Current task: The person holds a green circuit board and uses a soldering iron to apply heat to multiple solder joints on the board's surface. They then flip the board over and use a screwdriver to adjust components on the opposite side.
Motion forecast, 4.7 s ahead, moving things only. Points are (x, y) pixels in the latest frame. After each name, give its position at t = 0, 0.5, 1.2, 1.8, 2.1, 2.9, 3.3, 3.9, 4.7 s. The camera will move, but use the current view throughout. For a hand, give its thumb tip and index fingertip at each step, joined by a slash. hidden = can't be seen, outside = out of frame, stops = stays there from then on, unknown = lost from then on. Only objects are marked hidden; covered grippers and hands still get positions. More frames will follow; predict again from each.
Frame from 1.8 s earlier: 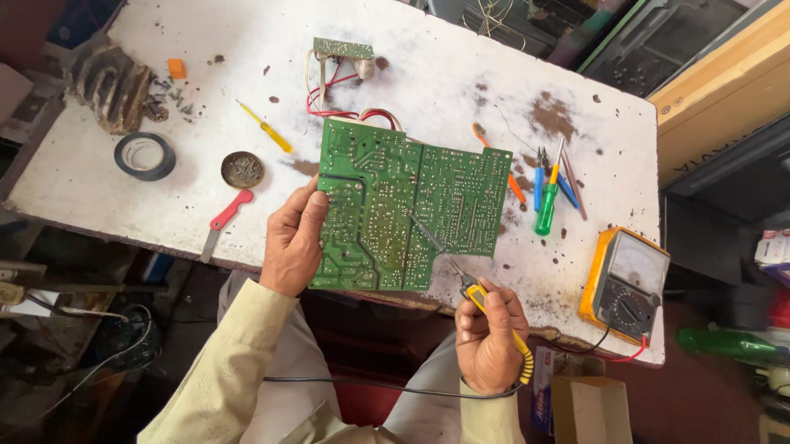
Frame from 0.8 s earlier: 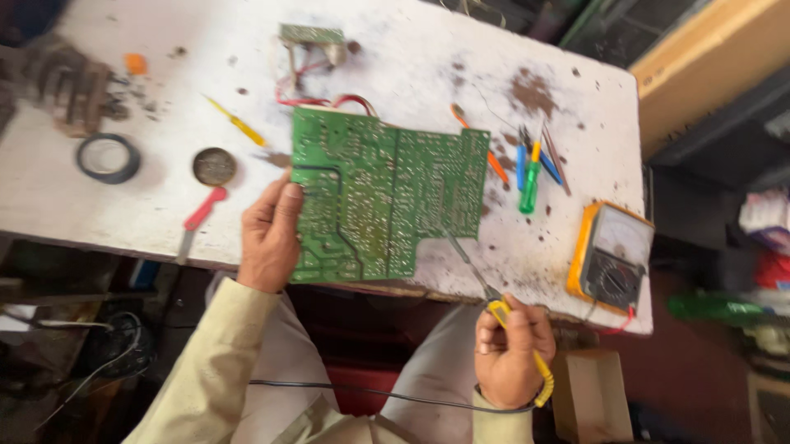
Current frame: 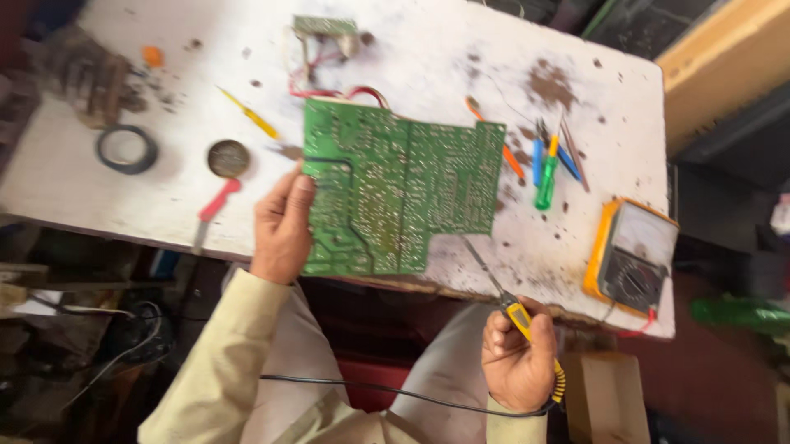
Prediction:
yellow-handled soldering iron: (515, 312) (477, 272) (467, 278) (546, 336) (493, 286) (471, 273) (468, 279) (549, 349) (476, 273)
right hand: (545, 323)/(523, 304) (498, 278)/(488, 265) (483, 286)/(479, 272) (568, 344)/(554, 330) (514, 295)/(506, 286) (492, 277)/(480, 271) (482, 289)/(479, 276) (564, 358)/(554, 342) (496, 277)/(486, 270)

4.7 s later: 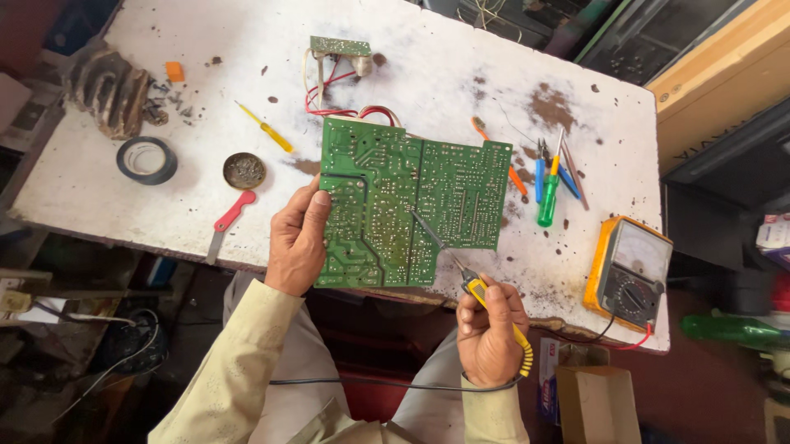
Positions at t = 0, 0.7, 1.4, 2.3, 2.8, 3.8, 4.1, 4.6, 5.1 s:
yellow-handled soldering iron: (475, 286) (468, 292) (507, 328) (476, 284) (476, 285) (472, 289) (466, 294) (543, 357) (531, 347)
right hand: (495, 290)/(485, 284) (475, 303)/(476, 288) (528, 339)/(518, 323) (497, 285)/(486, 277) (498, 287)/(488, 278) (492, 291)/(482, 284) (477, 302)/(474, 289) (562, 363)/(546, 345) (557, 358)/(538, 341)

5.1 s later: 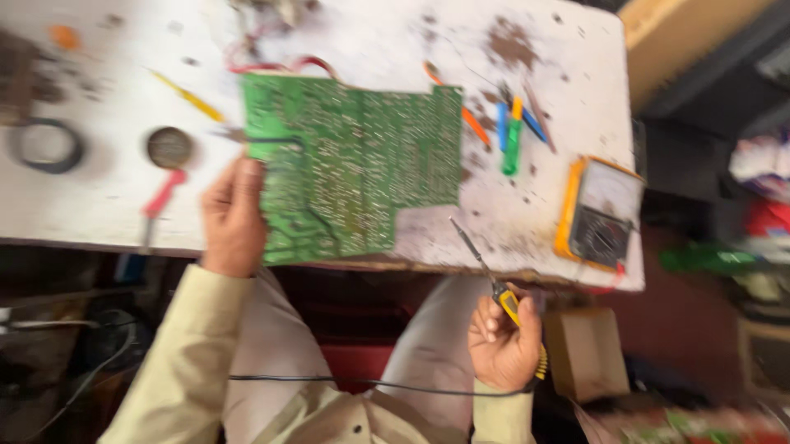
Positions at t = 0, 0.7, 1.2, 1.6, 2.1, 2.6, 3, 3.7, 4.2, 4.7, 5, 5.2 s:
yellow-handled soldering iron: (505, 298) (439, 246) (438, 247) (440, 259) (525, 312) (461, 262) (442, 245) (433, 253) (521, 306) (407, 273) (401, 271) (398, 272)
left hand: (253, 163)/(269, 142) (262, 165)/(273, 137) (261, 163)/(272, 136) (260, 164)/(271, 136) (251, 164)/(263, 138) (263, 162)/(273, 135) (267, 163)/(275, 134) (266, 161)/(276, 134) (262, 162)/(274, 133) (262, 164)/(271, 136) (268, 167)/(277, 140) (273, 168)/(281, 140)
right hand: (530, 306)/(511, 292) (459, 249)/(449, 239) (458, 249)/(449, 239) (454, 271)/(456, 256) (538, 318)/(528, 301) (484, 265)/(473, 254) (464, 247)/(456, 237) (441, 258)/(441, 244) (540, 310)/(527, 302) (399, 279)/(405, 259) (392, 284)/(393, 263) (390, 286)/(389, 263)

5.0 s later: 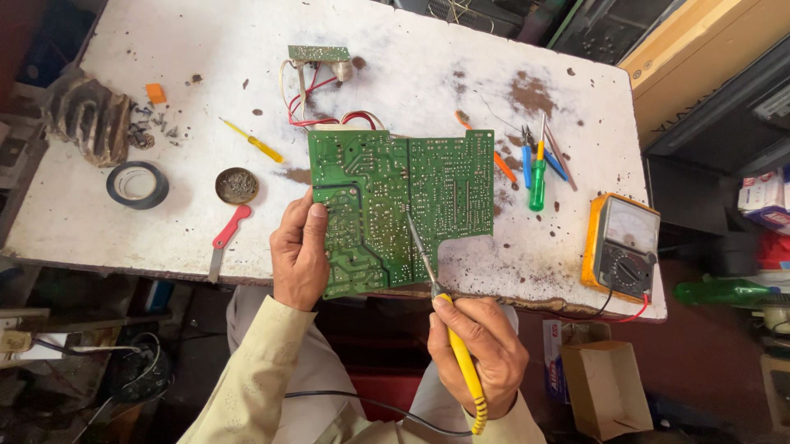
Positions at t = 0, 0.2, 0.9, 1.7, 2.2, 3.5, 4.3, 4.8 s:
yellow-handled soldering iron: (444, 305) (442, 305) (416, 306) (466, 293) (494, 292) (483, 269) stops
right hand: (435, 317)/(439, 297) (433, 319)/(436, 297) (407, 311)/(408, 294) (470, 300)/(473, 286) (510, 295)/(504, 287) (503, 265)/(487, 262) (507, 267)/(493, 264) (508, 265)/(496, 263)

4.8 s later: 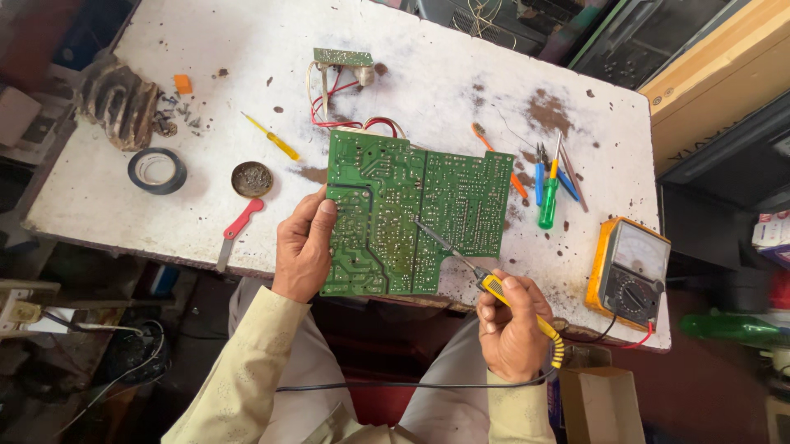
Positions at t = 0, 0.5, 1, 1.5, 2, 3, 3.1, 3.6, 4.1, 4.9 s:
yellow-handled soldering iron: (491, 285) (482, 301) (448, 313) (444, 312) (438, 311) (440, 308) (440, 309) (438, 306) (432, 304) (541, 352)
right hand: (512, 281)/(500, 278) (500, 304)/(495, 295) (452, 313)/(459, 300) (446, 314)/(454, 298) (438, 311)/(448, 299) (441, 308)/(451, 296) (440, 309)/(450, 297) (436, 305)/(445, 293) (430, 302)/(439, 294) (563, 357)/(546, 351)

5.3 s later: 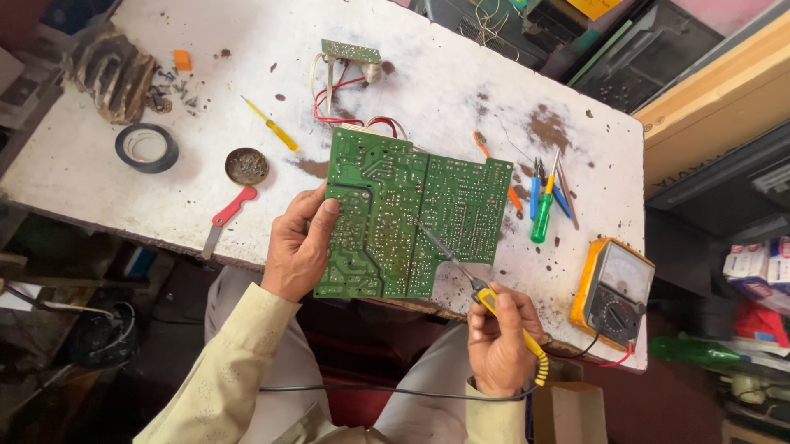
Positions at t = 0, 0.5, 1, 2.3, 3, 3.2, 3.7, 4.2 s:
yellow-handled soldering iron: (486, 297) (488, 296) (480, 307) (534, 372) (464, 299) (465, 299) (461, 312) (442, 318)
right hand: (506, 298)/(498, 291) (509, 298)/(499, 291) (497, 311)/(494, 301) (555, 370)/(535, 365) (483, 303)/(480, 300) (483, 301)/(478, 300) (471, 320)/(474, 311) (445, 317)/(453, 312)

